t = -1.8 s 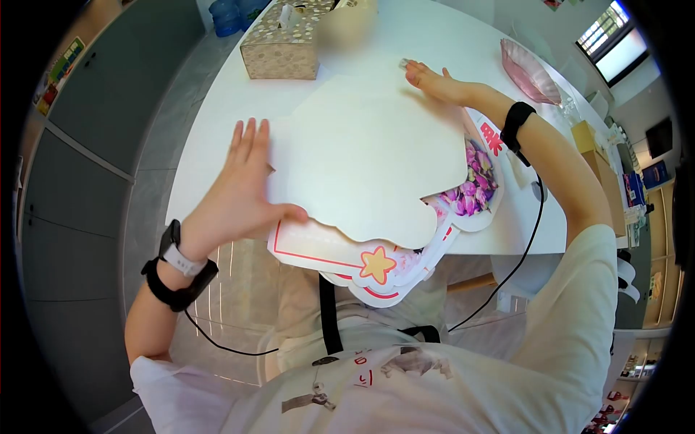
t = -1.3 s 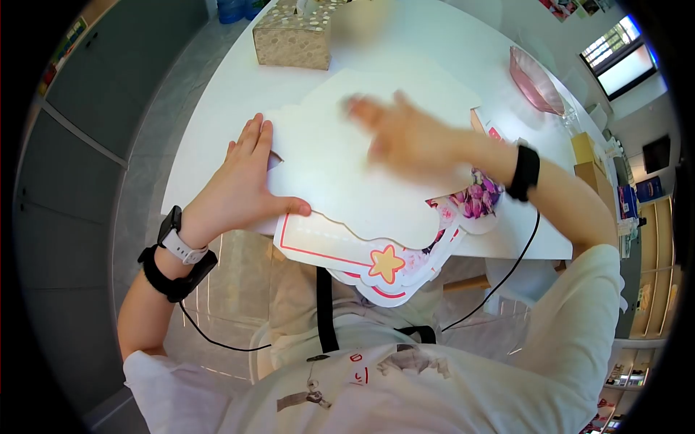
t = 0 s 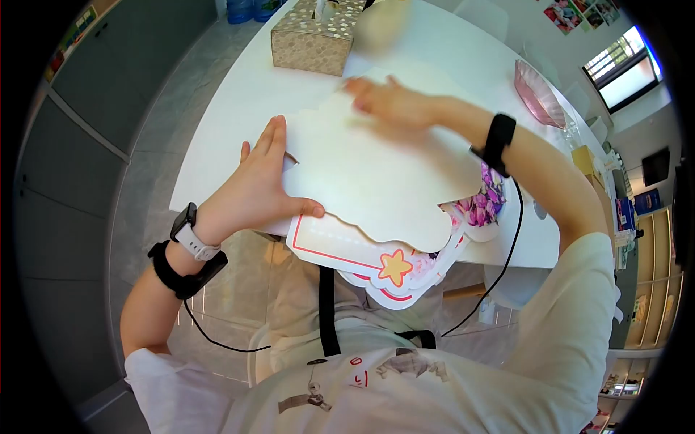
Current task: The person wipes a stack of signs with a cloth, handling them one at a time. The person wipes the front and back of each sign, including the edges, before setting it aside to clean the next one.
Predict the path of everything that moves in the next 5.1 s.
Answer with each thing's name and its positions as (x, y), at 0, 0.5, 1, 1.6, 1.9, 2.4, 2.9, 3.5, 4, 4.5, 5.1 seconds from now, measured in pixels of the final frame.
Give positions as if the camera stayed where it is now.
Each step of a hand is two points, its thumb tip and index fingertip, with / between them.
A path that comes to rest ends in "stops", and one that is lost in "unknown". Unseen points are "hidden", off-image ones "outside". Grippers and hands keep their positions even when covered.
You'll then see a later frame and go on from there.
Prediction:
white scroll-shaped sign: (384, 154) (384, 154) (384, 154) (384, 154) (384, 154) (384, 154) (384, 154) (384, 154) (391, 144) (420, 126) (498, 99)
crumpled grayish-white cloth: (347, 86) (301, 116) (386, 211) (380, 216) (455, 115) (421, 200) (415, 231) (443, 191) (484, 226) (521, 240) (520, 277)
left hand: (315, 216)/(277, 120) (319, 216)/(274, 117) (316, 213)/(280, 124) (317, 211)/(282, 123) (311, 210)/(286, 124) (313, 207)/(283, 123) (309, 204)/(287, 124) (313, 200)/(286, 126) (309, 159)/(281, 109) (306, 183)/(292, 129) (375, 226)/(351, 161)
right hand: (353, 118)/(344, 91) (314, 164)/(303, 119) (438, 253)/(393, 217) (427, 259)/(391, 220) (466, 145)/(453, 114) (439, 277)/(426, 208) (451, 275)/(421, 242) (466, 205)/(437, 161) (506, 249)/(487, 205) (526, 265)/(528, 223) (524, 284)/(527, 254)

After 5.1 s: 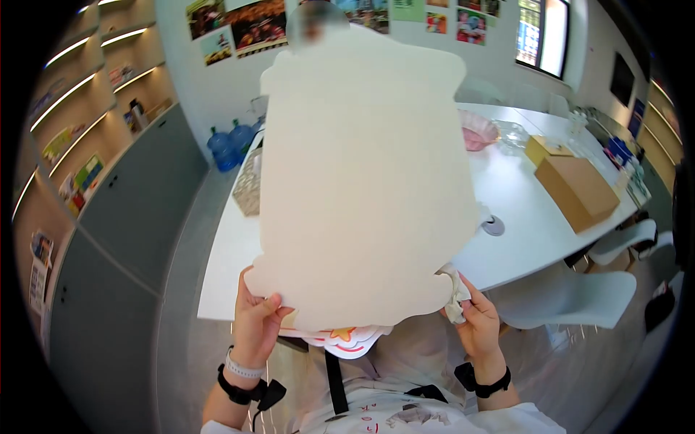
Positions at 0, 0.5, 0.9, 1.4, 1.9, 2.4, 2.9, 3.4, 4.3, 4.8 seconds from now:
white scroll-shaped sign: (364, 179) (523, 250) (535, 254) (397, 252) stops
crumpled grayish-white cloth: (456, 297) (552, 330) (572, 306) (571, 264) (393, 255) (358, 277) (356, 329) (326, 240) (268, 304) (271, 300)
left hand: (279, 291)/(264, 263) (380, 331)/(371, 279) (357, 323)/(365, 309) (302, 321)/(291, 297) (315, 337)/(271, 290) (309, 329)/(276, 287) (301, 333)/(267, 285) (297, 330)/(264, 274) stops
right hand: (462, 301)/(455, 275) (555, 315)/(550, 309) (572, 293)/(567, 293) (565, 271)/(573, 258) (398, 259)/(396, 244) (373, 307)/(363, 280) (388, 325)/(357, 322) (343, 262)/(334, 240) (293, 321)/(275, 305) (293, 307)/(279, 297)

